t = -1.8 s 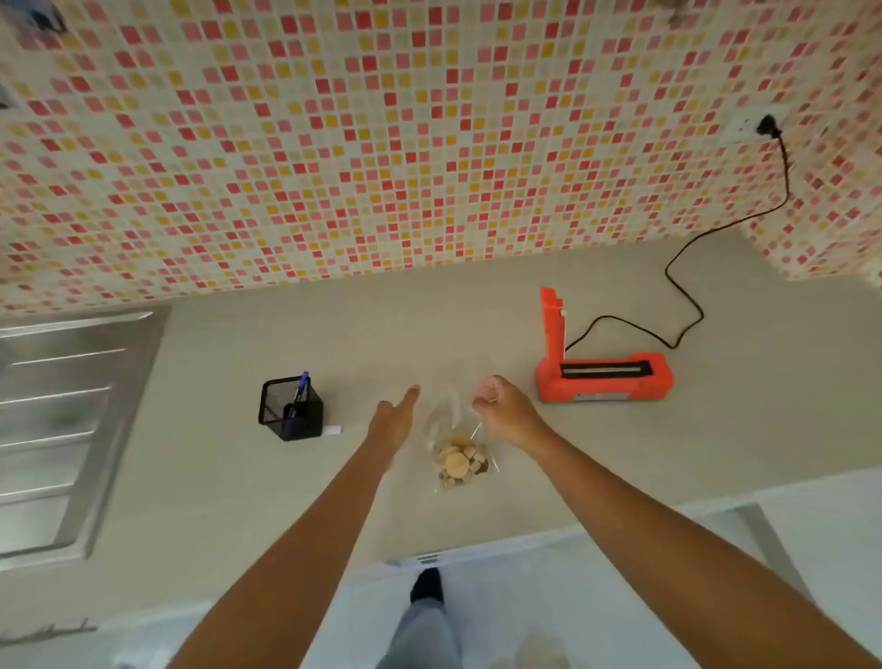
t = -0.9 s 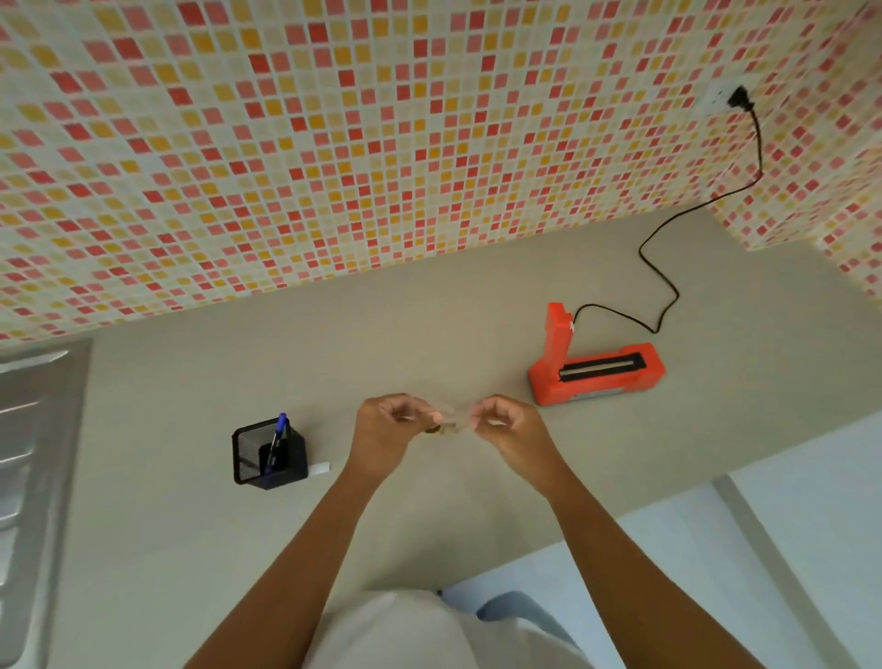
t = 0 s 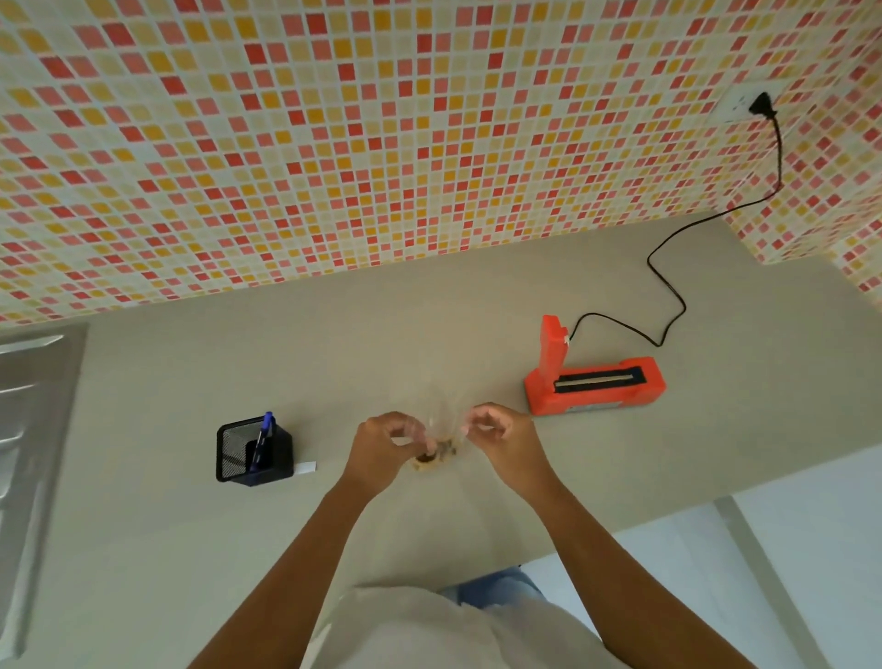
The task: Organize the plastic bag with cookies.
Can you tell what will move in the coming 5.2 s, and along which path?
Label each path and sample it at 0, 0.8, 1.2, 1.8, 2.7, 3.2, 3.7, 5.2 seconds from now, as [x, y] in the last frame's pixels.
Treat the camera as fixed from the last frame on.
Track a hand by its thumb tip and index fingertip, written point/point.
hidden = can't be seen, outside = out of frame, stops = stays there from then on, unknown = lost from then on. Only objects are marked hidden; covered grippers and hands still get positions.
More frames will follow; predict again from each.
clear plastic bag of cookies: [441, 440] [453, 436] [447, 451] [446, 460] [451, 466] [448, 468] [449, 471] [445, 476]
left hand: [434, 446]/[424, 442] [443, 455]/[440, 446] [431, 448]/[438, 454] [431, 469]/[427, 463] [445, 466]/[433, 466] [440, 464]/[418, 467] [435, 462]/[411, 466] [427, 465]/[416, 424]
right hand: [464, 429]/[462, 421] [466, 457]/[461, 434] [457, 458]/[459, 447] [462, 460]/[467, 454] [454, 468]/[466, 451] [459, 469]/[475, 456] [461, 465]/[482, 449] [460, 450]/[437, 443]

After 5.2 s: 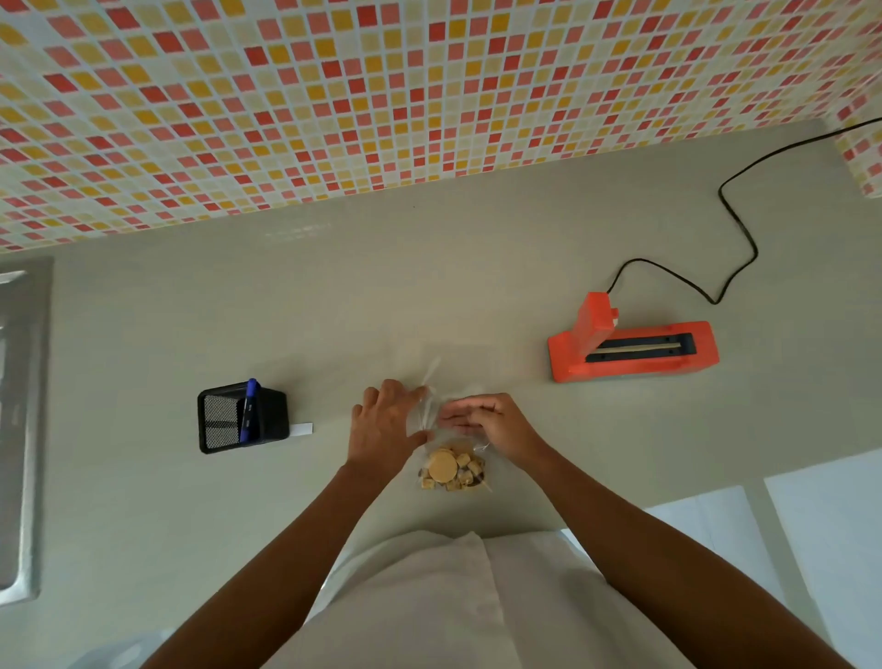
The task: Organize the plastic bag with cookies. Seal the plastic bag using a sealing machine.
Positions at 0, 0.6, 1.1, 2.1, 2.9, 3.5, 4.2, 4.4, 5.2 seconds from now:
clear plastic bag of cookies: [452, 447] [455, 436] [452, 444] [453, 432] stops
left hand: [432, 434]/[422, 388] [432, 434]/[419, 388] [434, 434]/[386, 372] [428, 438]/[414, 406] [428, 441]/[432, 392] [432, 429]/[425, 368] [437, 427]/[425, 359] [435, 428]/[424, 356] [432, 377]/[427, 355]
right hand: [470, 419]/[445, 411] [489, 353]/[476, 338] [453, 410]/[425, 411] [449, 370]/[420, 371] [458, 338]/[438, 328] [491, 382]/[465, 371] [500, 380]/[498, 364] [480, 378]/[488, 361] [458, 366]/[457, 365]

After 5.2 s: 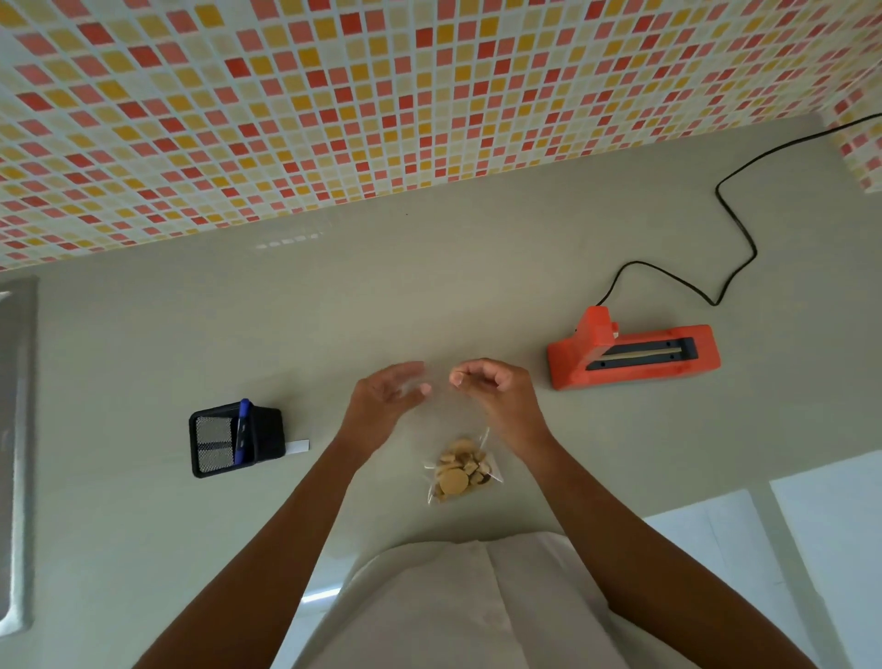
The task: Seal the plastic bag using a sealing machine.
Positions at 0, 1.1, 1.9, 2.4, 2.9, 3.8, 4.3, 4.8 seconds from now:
clear plastic bag of cookies: [458, 446] [639, 447] [658, 436] stops
left hand: [429, 391]/[423, 368] [628, 410]/[636, 416] [633, 378]/[640, 383] [628, 377]/[637, 381] [619, 376]/[637, 381] [619, 383]/[634, 385] [619, 384]/[634, 385] [629, 382]/[636, 387]
right hand: [456, 380]/[454, 379] [683, 428]/[673, 431] [684, 369]/[678, 391] [683, 366]/[681, 387] [676, 366]/[677, 388] [678, 370]/[678, 394] stops

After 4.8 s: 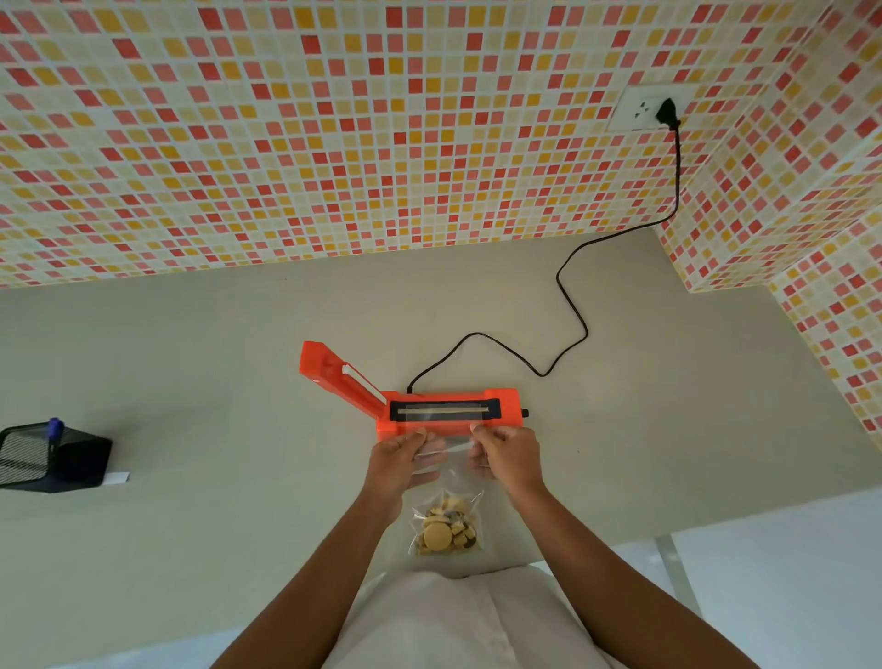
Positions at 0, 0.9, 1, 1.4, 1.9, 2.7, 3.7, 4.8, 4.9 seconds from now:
orange heat sealer's hinged arm: [342, 379] [342, 379] [342, 379] [377, 381] [426, 382] [447, 393] [449, 405] stops
right hand: [476, 427]/[471, 446] [361, 325]/[334, 297] [319, 353]/[290, 322] [359, 359]/[355, 355] [451, 357]/[455, 355] [494, 372]/[500, 375] [505, 392]/[512, 402] [503, 395]/[517, 412] [503, 395]/[517, 412]

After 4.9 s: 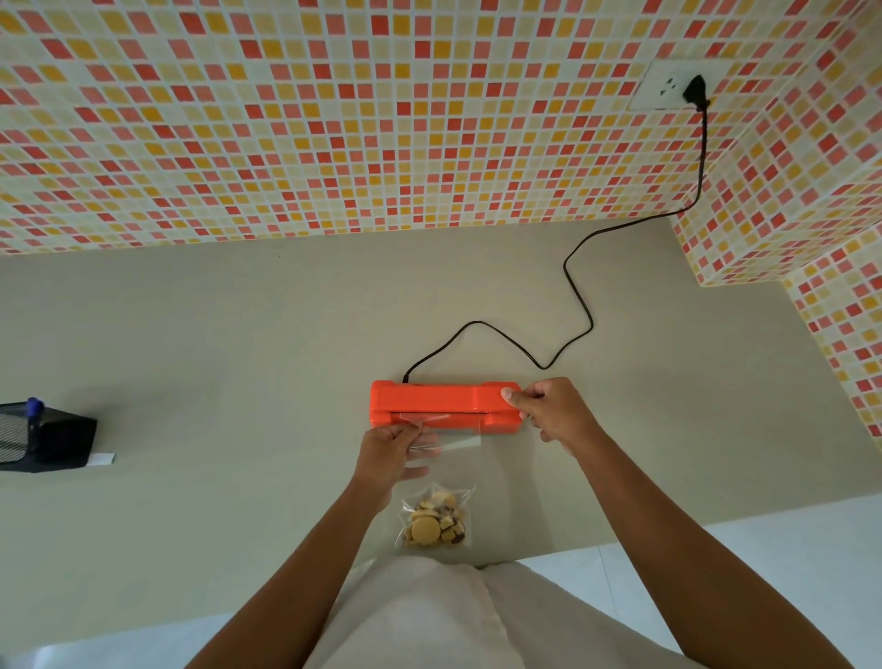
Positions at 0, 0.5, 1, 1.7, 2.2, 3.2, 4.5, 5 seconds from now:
clear plastic bag of cookies: [438, 491] [438, 493] [437, 495] [436, 494] [432, 495] [435, 489] [444, 472] [439, 469]
orange heat sealer's hinged arm: [445, 397] [445, 397] [446, 398] [422, 379] [358, 377] [341, 375] stops
right hand: [503, 390]/[517, 407] [503, 391]/[518, 410] [503, 390]/[517, 409] [454, 349]/[477, 371] [312, 340]/[360, 354] [474, 433]/[471, 444] [462, 426]/[458, 420] [460, 430]/[454, 420]

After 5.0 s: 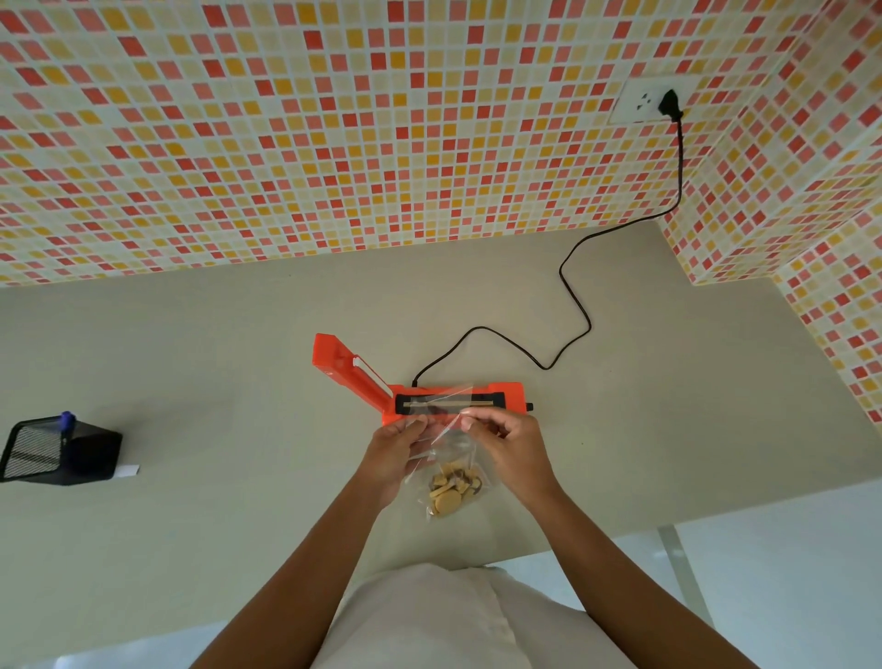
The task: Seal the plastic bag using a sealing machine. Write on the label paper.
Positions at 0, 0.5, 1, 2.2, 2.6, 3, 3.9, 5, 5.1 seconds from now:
clear plastic bag of cookies: [449, 463] [447, 460] [444, 445] [194, 463] [220, 441] [232, 453] [238, 473] [175, 472] [175, 472]
marker pen with blue cap: [65, 436] [65, 436] [65, 436] [65, 436] [65, 436] [65, 436] [65, 436] [75, 421] [65, 415]
left hand: [424, 421]/[439, 424] [427, 419]/[445, 420] [422, 419]/[434, 424] [177, 426]/[198, 428] [212, 385]/[221, 391] [211, 402]/[228, 430] [219, 449]/[217, 465] [56, 423]/[66, 414] [46, 415]/[54, 411]
right hand: [467, 424]/[461, 415] [464, 424]/[460, 413] [481, 424]/[476, 420] [253, 446]/[249, 449] [273, 415]/[274, 410] [272, 426]/[283, 424] [281, 453]/[284, 456] [82, 430]/[72, 426] [90, 434]/[79, 431]

